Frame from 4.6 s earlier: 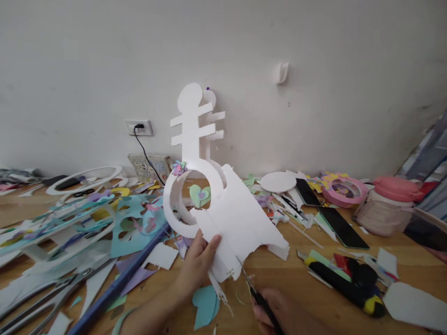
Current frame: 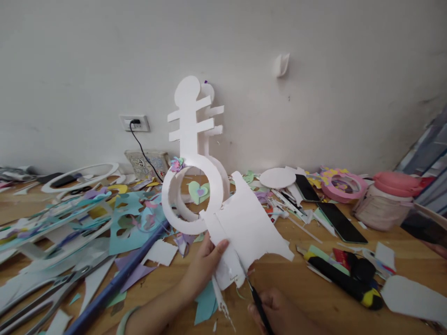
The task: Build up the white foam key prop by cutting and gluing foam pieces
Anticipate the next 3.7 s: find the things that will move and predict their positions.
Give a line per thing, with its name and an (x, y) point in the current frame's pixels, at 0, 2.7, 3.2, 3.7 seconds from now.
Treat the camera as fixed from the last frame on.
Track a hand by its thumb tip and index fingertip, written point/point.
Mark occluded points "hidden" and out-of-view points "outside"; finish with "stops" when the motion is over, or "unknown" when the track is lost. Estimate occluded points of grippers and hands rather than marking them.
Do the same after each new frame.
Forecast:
black-handled scissors: hidden (258, 293) (256, 294) (268, 289)
white foam sheet: (243, 226) (251, 232) (251, 231) (276, 255)
left hand: (230, 235)/(226, 222) (235, 245)/(234, 234) (237, 243)/(235, 235) (243, 256)/(239, 249)

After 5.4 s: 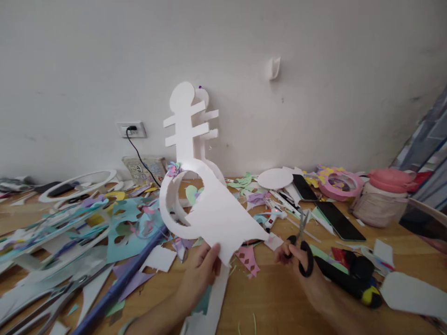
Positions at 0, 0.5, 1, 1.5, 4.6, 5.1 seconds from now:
black-handled scissors: (301, 244) (265, 282) (264, 277) hidden (261, 279) (260, 278)
white foam sheet: (220, 216) (219, 218) (225, 219) (226, 221) (231, 226) (230, 225)
right hand: (283, 244)/(284, 259) (259, 294)/(264, 303) (260, 285)/(266, 302) unknown

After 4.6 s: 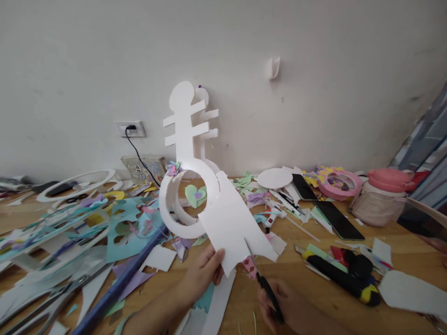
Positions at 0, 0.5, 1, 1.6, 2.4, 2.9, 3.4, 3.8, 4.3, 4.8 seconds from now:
white foam sheet: (230, 225) (229, 224) (233, 228) (234, 229) (238, 233) (240, 232) (237, 231) (234, 232) (236, 235) (229, 236)
left hand: (227, 246)/(222, 262) (226, 246)/(222, 261) (229, 251)/(223, 270) (231, 249)/(223, 268) (234, 254)/(225, 271) (235, 257)/(225, 275) (232, 253)/(224, 270) (235, 251)/(229, 276) (233, 252)/(235, 278) (229, 252)/(233, 258)

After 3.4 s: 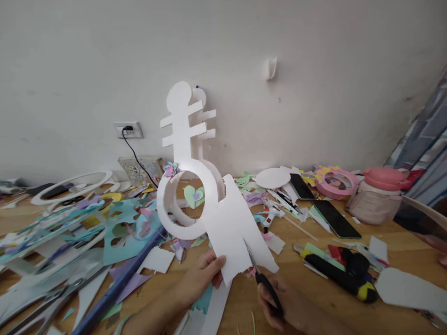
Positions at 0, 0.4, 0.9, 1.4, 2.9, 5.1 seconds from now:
black-handled scissors: (259, 276) (260, 279) (259, 282) (257, 284) (276, 292) (253, 295)
white foam sheet: (235, 231) (232, 233) (234, 235) (227, 236) (230, 302) (226, 241)
left hand: (230, 253)/(222, 270) (233, 252)/(228, 276) (231, 252)/(233, 279) (227, 252)/(231, 258) (225, 252)/(225, 280) (220, 241)/(223, 250)

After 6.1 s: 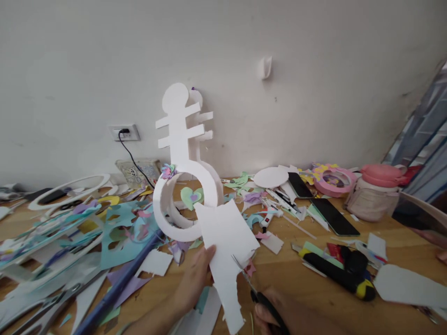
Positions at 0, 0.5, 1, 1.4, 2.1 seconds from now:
left hand: (217, 242)/(218, 261) (221, 251)/(222, 266) (220, 244)/(220, 266) (236, 265)/(238, 281) (241, 271)/(237, 285)

